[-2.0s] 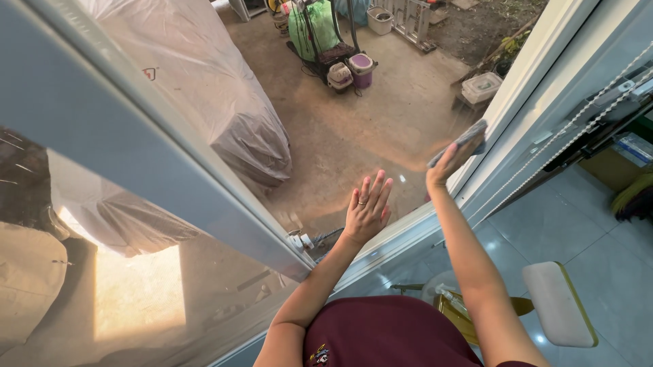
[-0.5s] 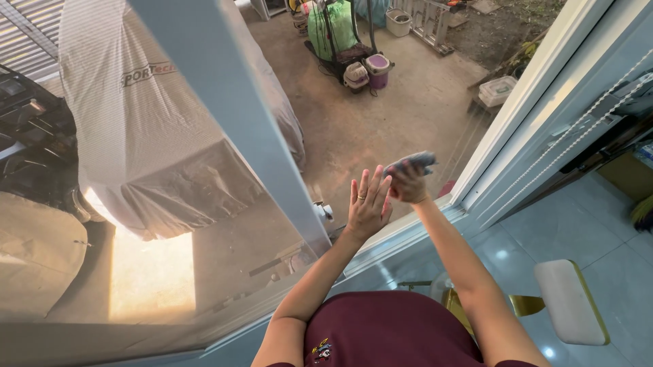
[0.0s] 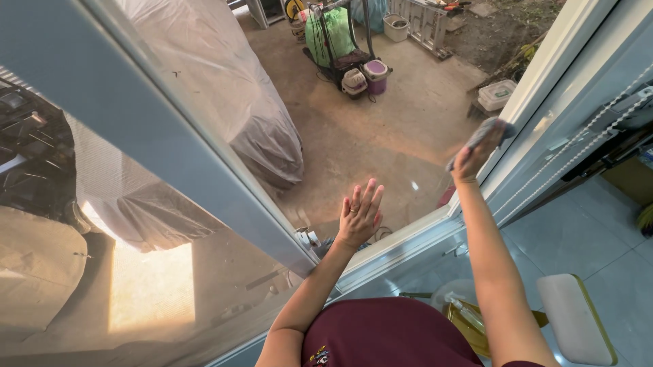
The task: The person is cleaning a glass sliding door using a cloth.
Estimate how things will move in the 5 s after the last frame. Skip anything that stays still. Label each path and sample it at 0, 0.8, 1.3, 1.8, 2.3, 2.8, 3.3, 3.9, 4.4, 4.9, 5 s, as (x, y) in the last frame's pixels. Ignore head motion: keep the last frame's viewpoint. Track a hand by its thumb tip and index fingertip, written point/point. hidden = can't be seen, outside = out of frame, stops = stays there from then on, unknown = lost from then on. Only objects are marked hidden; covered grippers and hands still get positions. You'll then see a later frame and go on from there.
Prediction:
gray cleaning cloth: (486, 136) (420, 171) (345, 199) (348, 198) (416, 169) (475, 150) (466, 160) (396, 188) (401, 210) (409, 234) (399, 239)
left hand: (376, 206)/(381, 186) (381, 210)/(385, 189) (370, 220)/(373, 199) (368, 224)/(370, 202) (366, 219)/(367, 197) (359, 223)/(364, 204) (366, 223)/(371, 203) (374, 231)/(373, 207) (394, 227)/(384, 201) (405, 230)/(404, 224) (401, 226)/(403, 222)
right hand: (468, 145)/(495, 122) (398, 182)/(424, 163) (329, 212)/(329, 200) (331, 218)/(321, 205) (393, 188)/(399, 170) (458, 158)/(484, 137) (463, 159)/(489, 147) (377, 205)/(386, 184) (405, 205)/(411, 184) (418, 226)/(415, 209) (423, 225)/(418, 214)

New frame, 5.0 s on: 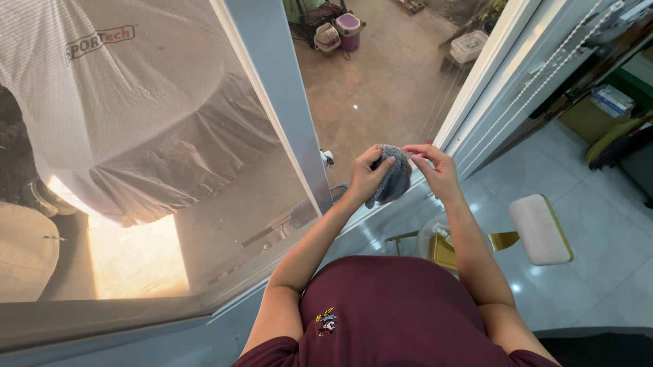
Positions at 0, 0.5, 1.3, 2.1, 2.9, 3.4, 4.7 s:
gray cleaning cloth: (391, 173) (397, 176) (367, 171) (334, 159) (406, 118) (332, 158) (420, 112)
left hand: (393, 160)/(394, 156) (390, 167)/(385, 166) (358, 172)/(353, 177) (356, 199)/(357, 183) (349, 177)/(347, 156) (354, 175)/(353, 155) (367, 167)/(373, 146)
right hand: (413, 157)/(407, 147) (418, 176)/(423, 154) (374, 185)/(375, 178) (325, 185)/(321, 170) (386, 140)/(399, 116) (351, 168)/(332, 156) (398, 127)/(422, 104)

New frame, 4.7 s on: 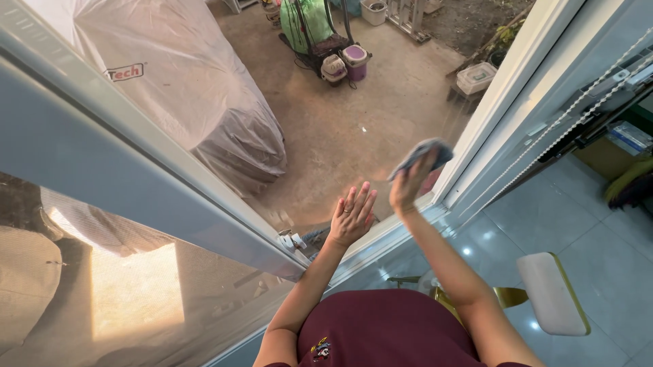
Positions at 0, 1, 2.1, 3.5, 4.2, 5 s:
gray cleaning cloth: (422, 157) (467, 132) (345, 196) (457, 140) (383, 179) (344, 198)
left hand: (368, 208)/(374, 189) (367, 205)/(376, 185) (362, 220)/(364, 199) (371, 213)/(378, 191) (359, 223)/(363, 204) (356, 228)/(358, 208)
right hand: (400, 171)/(424, 148) (453, 139)/(480, 120) (339, 205)/(346, 191) (442, 149)/(466, 130) (362, 191)/(387, 173) (340, 213)/(337, 200)

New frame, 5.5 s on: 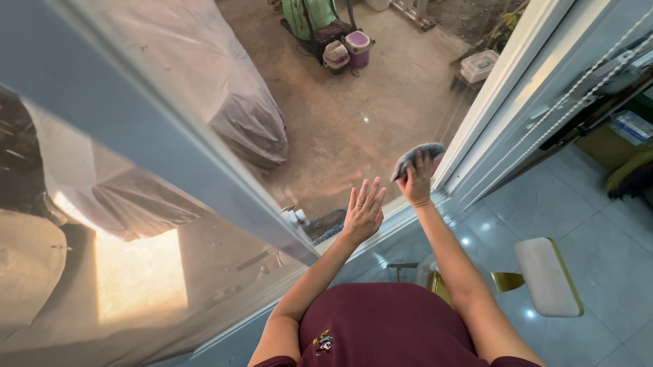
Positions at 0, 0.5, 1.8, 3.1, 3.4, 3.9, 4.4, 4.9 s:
gray cleaning cloth: (418, 158) (458, 141) (337, 204) (441, 151) (455, 148) (431, 159) (381, 187) (352, 200)
left hand: (378, 209)/(384, 187) (380, 204)/(389, 181) (354, 217)/(357, 197) (385, 206)/(395, 185) (386, 206)/(397, 185) (388, 211)/(399, 191) (374, 216)/(379, 195) (371, 219)/(376, 199)
right hand: (399, 171)/(408, 155) (444, 146)/(470, 129) (334, 219)/(330, 202) (427, 157)/(452, 140) (444, 151)/(468, 136) (419, 166)/(441, 151) (364, 201)/(384, 182) (343, 219)/(351, 202)

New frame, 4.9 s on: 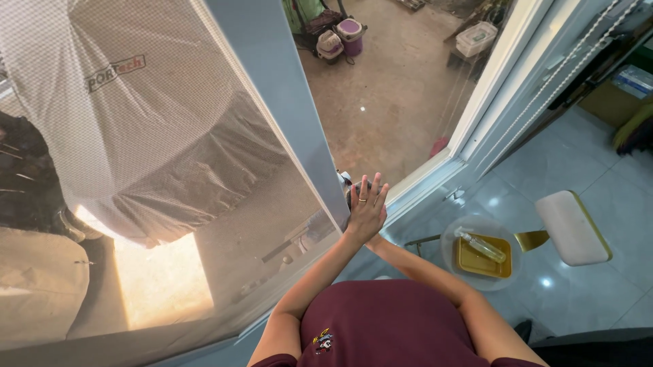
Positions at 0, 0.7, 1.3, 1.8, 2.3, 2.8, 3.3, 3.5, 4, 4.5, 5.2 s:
gray cleaning cloth: (360, 190) (405, 161) (448, 139) (438, 146) (388, 173) (369, 186) (371, 180) (387, 171) (423, 152) (445, 139) (410, 165)
left hand: (382, 205)/(385, 184) (390, 200)/(393, 178) (392, 198)/(396, 176) (396, 197)/(401, 175) (389, 202)/(391, 181) (384, 208)/(384, 186) (383, 202)/(380, 179) (386, 201)/(383, 180) (398, 195)/(398, 174) (399, 194)/(401, 173) (398, 200)/(400, 179)
right hand: (354, 209)/(359, 191) (394, 171)/(415, 150) (440, 138)/(461, 122) (430, 143)/(450, 129) (374, 185)/(395, 166) (363, 208)/(354, 194) (377, 190)/(371, 177) (378, 176)/(396, 160) (407, 159)/(436, 137) (431, 144)/(458, 122) (392, 174)/(419, 153)

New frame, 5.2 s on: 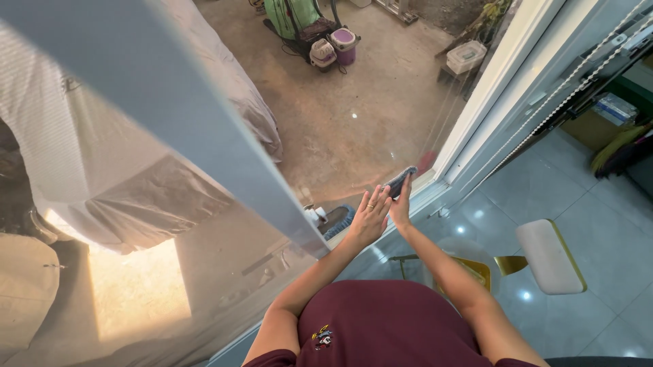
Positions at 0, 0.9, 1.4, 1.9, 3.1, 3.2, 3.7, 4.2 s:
gray cleaning cloth: (400, 181) (375, 193) (363, 199) (395, 180) (409, 169) (402, 172) (375, 184) (370, 185)
left hand: (387, 219)/(390, 197) (388, 224)/(383, 202) (388, 220)/(382, 197) (398, 215)/(392, 192) (382, 213)/(379, 192) (379, 214)/(377, 193) (369, 211)/(367, 189) (368, 210)/(365, 189)
right hand: (382, 190)/(410, 170) (366, 217)/(360, 203) (373, 213)/(368, 199) (393, 182)/(404, 168) (403, 170)/(423, 151) (396, 174)/(416, 155) (379, 185)/(370, 175) (375, 188)/(363, 179)

